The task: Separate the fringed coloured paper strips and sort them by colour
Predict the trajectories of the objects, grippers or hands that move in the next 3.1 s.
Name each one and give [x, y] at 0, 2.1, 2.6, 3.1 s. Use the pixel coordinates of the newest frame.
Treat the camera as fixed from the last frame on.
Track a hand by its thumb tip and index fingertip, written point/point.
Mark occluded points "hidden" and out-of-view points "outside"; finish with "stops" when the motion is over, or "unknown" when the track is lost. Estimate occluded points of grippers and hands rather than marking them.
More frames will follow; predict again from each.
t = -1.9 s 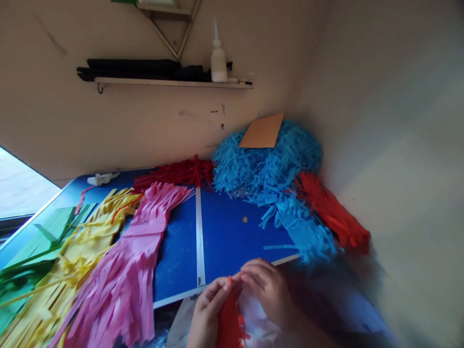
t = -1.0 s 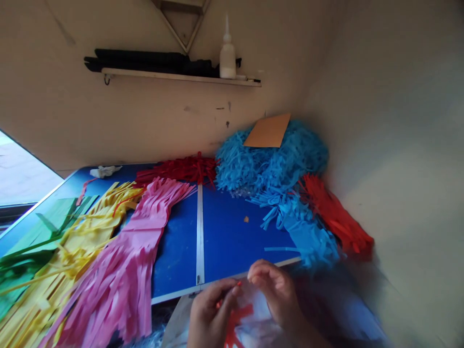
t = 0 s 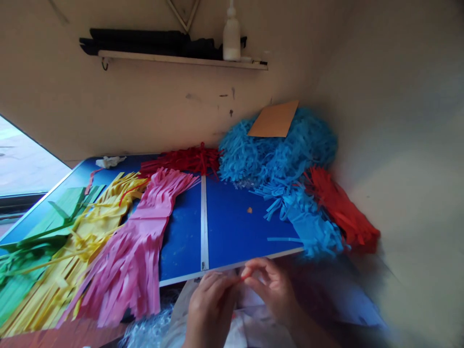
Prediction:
orange paper tassel: [244, 276] hidden [247, 304] [248, 319]
thin white string with needle: hidden [300, 273] [281, 278] [257, 284]
right hand: [246, 278]/[245, 271] [373, 258]/[360, 250] [306, 266]/[304, 275] [263, 288]/[268, 304]

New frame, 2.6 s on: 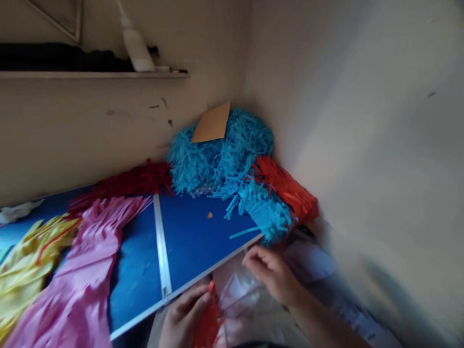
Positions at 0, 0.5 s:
orange paper tassel: [208, 321] [208, 336]
thin white string with needle: [231, 280] [214, 296]
right hand: [251, 259]/[253, 268] [219, 297]/[225, 312]

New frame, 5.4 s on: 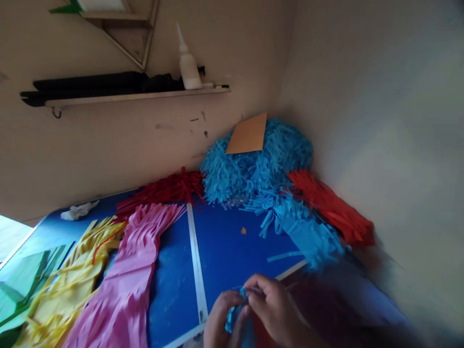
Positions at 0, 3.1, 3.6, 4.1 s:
red fringed paper strip: hidden [162, 193] [166, 171] [142, 229]
right hand: [243, 292]/[244, 297] [169, 186]/[172, 186] [160, 137]/[157, 138] [153, 205]/[141, 211]

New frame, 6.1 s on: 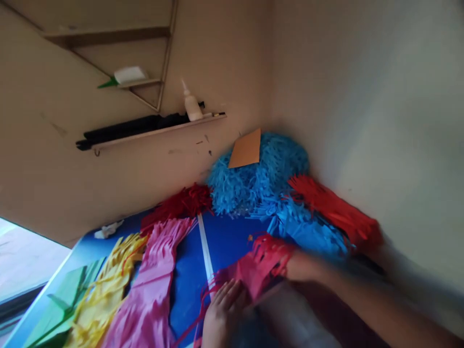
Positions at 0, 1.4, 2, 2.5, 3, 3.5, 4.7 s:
red fringed paper strip: [248, 272] [246, 271] [246, 272] [247, 266] [246, 263] [244, 267] [244, 261]
left hand: [239, 304]/[247, 292] [232, 271]/[233, 277] [233, 268]/[232, 277] [236, 282]/[244, 283] [237, 280]/[240, 270] [229, 271]/[232, 280] [239, 267]/[239, 270]
right hand: [279, 255]/[287, 245] [253, 262]/[257, 265] [252, 261]/[257, 262] [261, 256]/[256, 253] [262, 261]/[258, 265] [254, 255]/[258, 259] [250, 256]/[256, 260]

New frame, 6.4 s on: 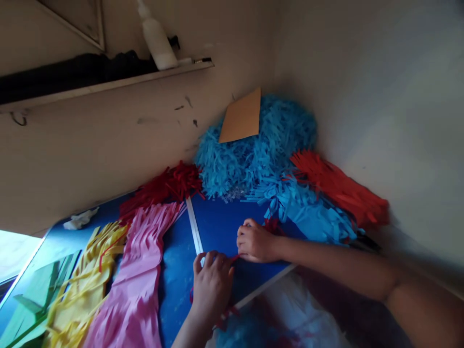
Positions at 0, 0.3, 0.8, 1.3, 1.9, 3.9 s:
red fringed paper strip: [234, 259] [234, 262] [239, 262] [242, 258] [237, 260] [232, 330]
left hand: [229, 264]/[233, 263] [223, 270]/[229, 271] [221, 274]/[223, 275] [222, 274]/[234, 263] [228, 267]/[236, 274] [228, 321]/[234, 319]
right hand: [239, 255]/[244, 254] [240, 252]/[245, 256] [251, 250]/[253, 249] [254, 247]/[256, 249] [237, 260]/[243, 262] [237, 294]/[234, 293]

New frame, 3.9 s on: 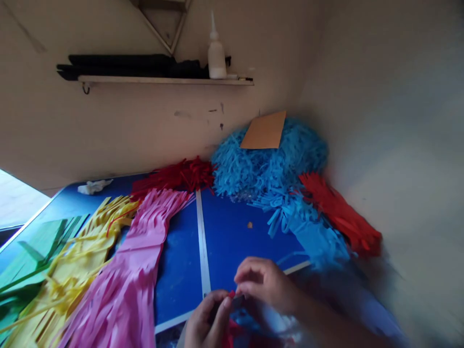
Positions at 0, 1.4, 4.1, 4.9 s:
red fringed paper strip: [231, 307] [262, 343] hidden [242, 341]
left hand: [229, 297]/[230, 302] [252, 318]/[252, 316] unknown
right hand: [239, 277]/[236, 276] [261, 310]/[260, 316] [336, 289]/[336, 306] [250, 304]/[253, 326]

